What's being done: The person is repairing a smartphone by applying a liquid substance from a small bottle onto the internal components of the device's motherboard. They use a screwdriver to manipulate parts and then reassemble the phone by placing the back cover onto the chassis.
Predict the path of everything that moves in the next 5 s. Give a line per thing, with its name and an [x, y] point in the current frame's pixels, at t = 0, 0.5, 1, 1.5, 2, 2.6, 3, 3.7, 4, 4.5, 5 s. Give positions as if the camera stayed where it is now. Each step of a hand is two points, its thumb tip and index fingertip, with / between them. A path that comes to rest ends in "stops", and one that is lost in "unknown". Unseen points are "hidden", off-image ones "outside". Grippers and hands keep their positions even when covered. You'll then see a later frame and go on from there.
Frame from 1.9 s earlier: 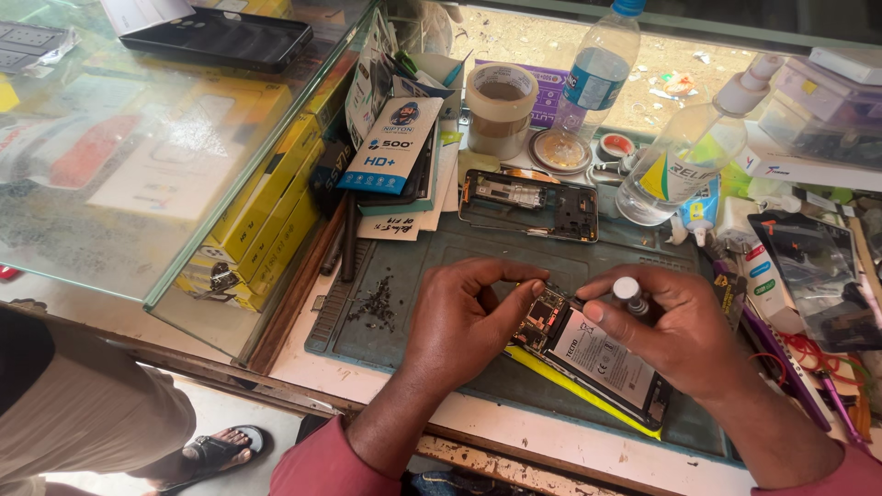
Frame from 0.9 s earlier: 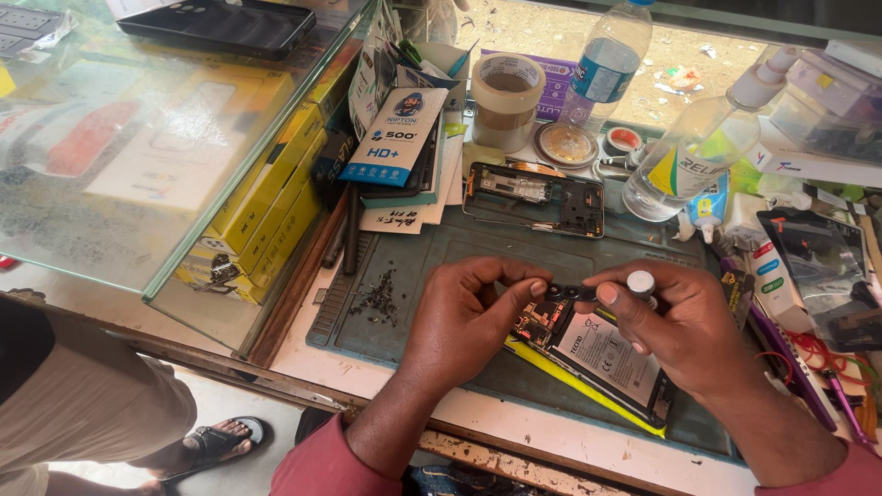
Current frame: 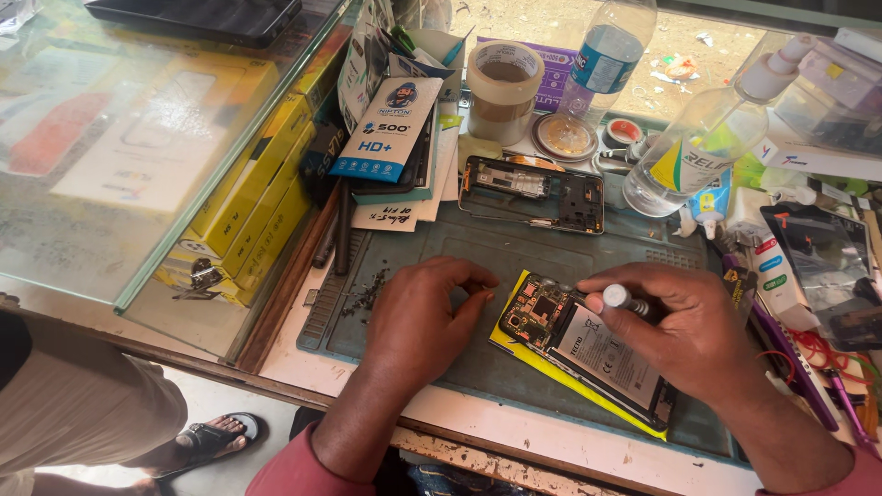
black screwdriver with silver cap: [627, 302] [607, 321] [595, 334] [586, 338] [579, 340] [580, 341] [582, 335] [582, 335] [579, 340] stops
small black camera module: [562, 292] [550, 298] [539, 316] [524, 321] stops
left hand: [484, 296]/[491, 281] [493, 310]/[496, 300] [491, 309]/[496, 301] [494, 311]/[499, 305] [496, 313]/[506, 311] [503, 318]/[507, 310] [508, 322]/[509, 311] [502, 318]/[510, 306] [507, 320]/[510, 310] stops
right hand: [596, 311]/[586, 287] [585, 330]/[574, 300] [583, 348]/[559, 315] [572, 354]/[550, 324] [569, 352]/[547, 326] [567, 356]/[546, 324] [557, 358]/[546, 323] [564, 351]/[552, 321] [567, 355]/[550, 325] [563, 350]/[551, 323] [571, 352]/[549, 324]

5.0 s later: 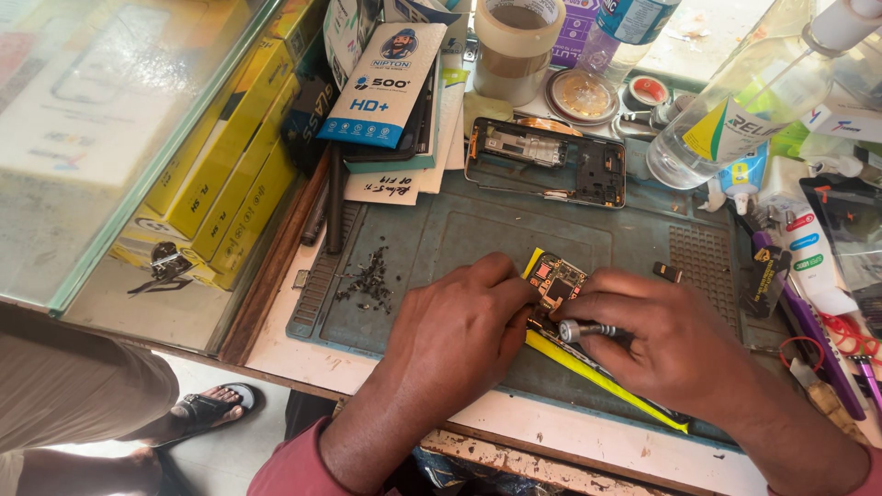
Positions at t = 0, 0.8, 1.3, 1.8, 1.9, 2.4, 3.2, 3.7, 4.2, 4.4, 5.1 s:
black screwdriver with silver cap: [591, 331] [605, 326] [609, 328] [632, 318] [642, 314] [640, 312] [629, 316] [609, 320] [597, 330] stops
small black camera module: [542, 317] [553, 320] [553, 324] [569, 309] [568, 305] [575, 304] [562, 294] [552, 317] [541, 317] stops
left hand: [525, 317]/[527, 303] [522, 329]/[536, 313] [519, 327]/[538, 309] [551, 330]/[558, 300] [560, 337]/[563, 299] [563, 317]/[560, 308] [539, 300]/[533, 287] [528, 314]/[532, 293] [523, 314]/[523, 303] stops
right hand: [587, 345]/[564, 314] [589, 337]/[566, 309] [571, 358]/[574, 318] [589, 335]/[588, 295] [597, 323]/[591, 287] [591, 317]/[583, 284] [584, 335]/[576, 284] [574, 343]/[555, 297] [574, 350]/[546, 302] [570, 344]/[547, 304] [570, 344]/[552, 307]

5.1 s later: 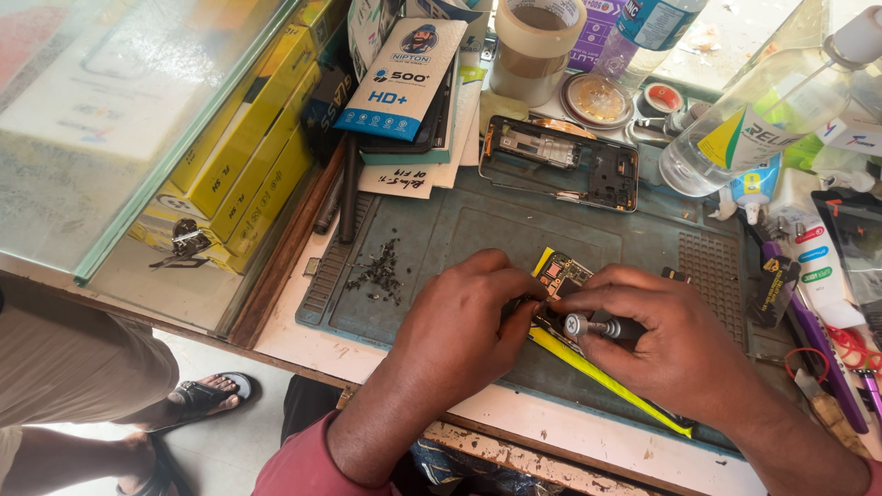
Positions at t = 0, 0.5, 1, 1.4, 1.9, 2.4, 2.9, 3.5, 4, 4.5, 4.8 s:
black screwdriver with silver cap: [602, 328] [604, 328] [607, 327] [604, 326] [603, 327] [607, 319] [606, 330] [619, 332] [632, 321] [609, 346] [613, 344]
small black camera module: [549, 314] [549, 316] [550, 316] [544, 311] [548, 312] [546, 307] [548, 314] [562, 302] [570, 297] stops
left hand: [531, 311]/[535, 299] [534, 314]/[536, 300] [531, 317]/[534, 300] [519, 297]/[533, 290] [521, 301]/[533, 288] [521, 293]/[532, 287] [521, 301]/[532, 291] [532, 301]/[540, 292] [555, 323]/[545, 303] [561, 322]/[547, 312] [552, 308]/[542, 305]
right hand: [579, 342]/[563, 305] [580, 344]/[567, 309] [580, 347]/[569, 308] [580, 345]/[569, 306] [563, 353]/[563, 305] [587, 333]/[574, 304] [566, 358]/[569, 307] [577, 337]/[579, 293] [596, 323]/[592, 285] [594, 352]/[579, 290] [589, 352]/[582, 302]

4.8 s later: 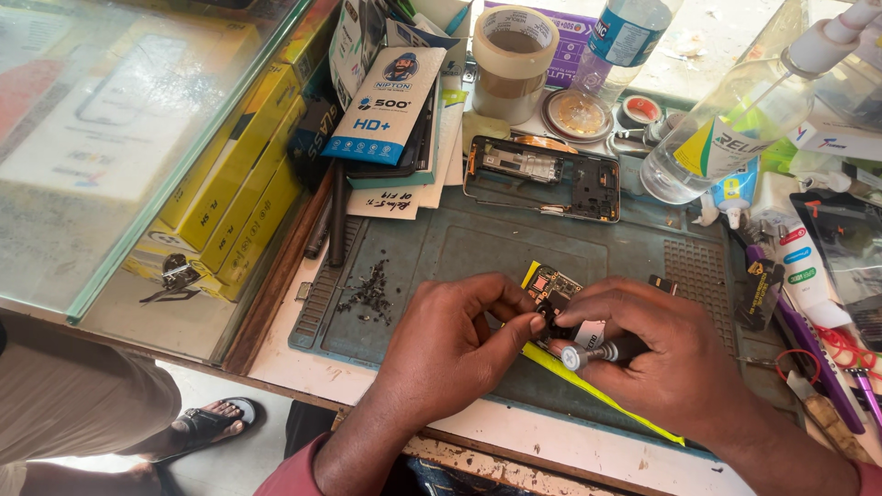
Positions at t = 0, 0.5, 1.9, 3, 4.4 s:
black screwdriver with silver cap: [598, 354] [598, 345] [581, 345] [606, 323] [741, 252]
small black camera module: [553, 316] [546, 315] [527, 325] hidden [697, 271]
black phone back frame with silver rim: [542, 179] [542, 179] [542, 179] [542, 179] [575, 172]
left hand: [534, 322]/[526, 319] [510, 306]/[508, 297] [508, 316]/[516, 305] [503, 307]/[522, 282] [595, 222]/[625, 150]
right hand: [576, 364]/[565, 314] [579, 359]/[567, 315] [564, 359]/[547, 324] [588, 322]/[585, 300] [731, 266]/[735, 245]

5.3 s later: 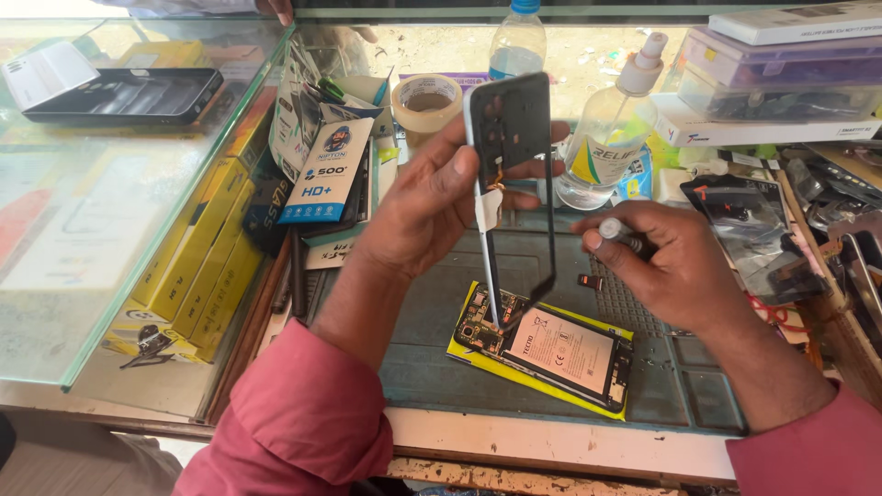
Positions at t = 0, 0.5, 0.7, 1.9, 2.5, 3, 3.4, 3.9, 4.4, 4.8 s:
black screwdriver with silver cap: [626, 238] [615, 256] [623, 253] [592, 337] [564, 361] [559, 354] [578, 349] [597, 295] [586, 303] [576, 300]
black phone back frame with silver rim: [513, 193] [525, 216] [530, 212] [527, 327] [534, 335] [533, 337] [531, 338] [542, 354] [546, 348] [536, 344]
left hand: [467, 161]/[520, 104] [465, 166]/[510, 99] [468, 176]/[508, 108] [450, 312]/[458, 286] [462, 329]/[465, 300] [463, 330]/[466, 301] [460, 327]/[464, 299] [451, 321]/[459, 302] [455, 322]/[461, 297] [458, 385]/[466, 257]
right hand: [589, 246]/[582, 234] [576, 263]/[564, 224] [585, 255]/[576, 217] [549, 343]/[538, 326] [535, 378]/[530, 354] [536, 375]/[528, 350] [551, 367]/[538, 341] [577, 303]/[551, 283] [556, 323]/[545, 302] [555, 320]/[535, 299]

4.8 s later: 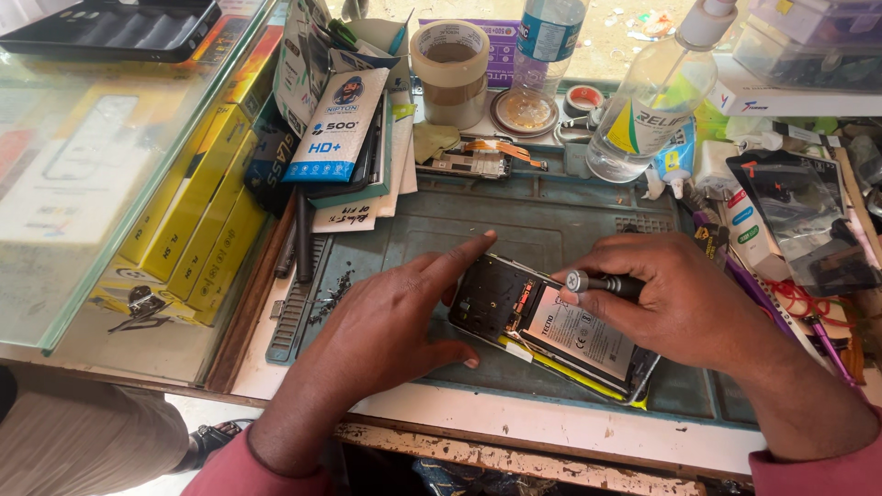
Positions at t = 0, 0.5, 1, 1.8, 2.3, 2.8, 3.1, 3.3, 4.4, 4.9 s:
black screwdriver with silver cap: [602, 282] [612, 266] [621, 247] [591, 304] [653, 239] [574, 341] [574, 347] [573, 359] [569, 332] [561, 331]
black phone back frame with silver rim: [554, 327] [563, 324] [566, 335] [582, 335] [575, 328] [552, 324] [546, 325] [543, 329] stops
left hand: [467, 365]/[486, 229] [469, 343]/[494, 233] [464, 346]/[483, 225] [475, 341]/[510, 234] [480, 342]/[511, 240] [476, 347]/[507, 244] [472, 347]/[504, 240] [473, 347]/[504, 243] [469, 356]/[498, 250] [471, 354]/[498, 249]
right hand: [578, 302]/[557, 278] [587, 289]/[562, 280] [601, 273]/[566, 281] [565, 318]/[539, 294] [661, 247]/[619, 214] [566, 343]/[530, 314] [572, 348]/[532, 318] [572, 362]/[528, 334] [569, 345]/[527, 321] [557, 346]/[522, 316]

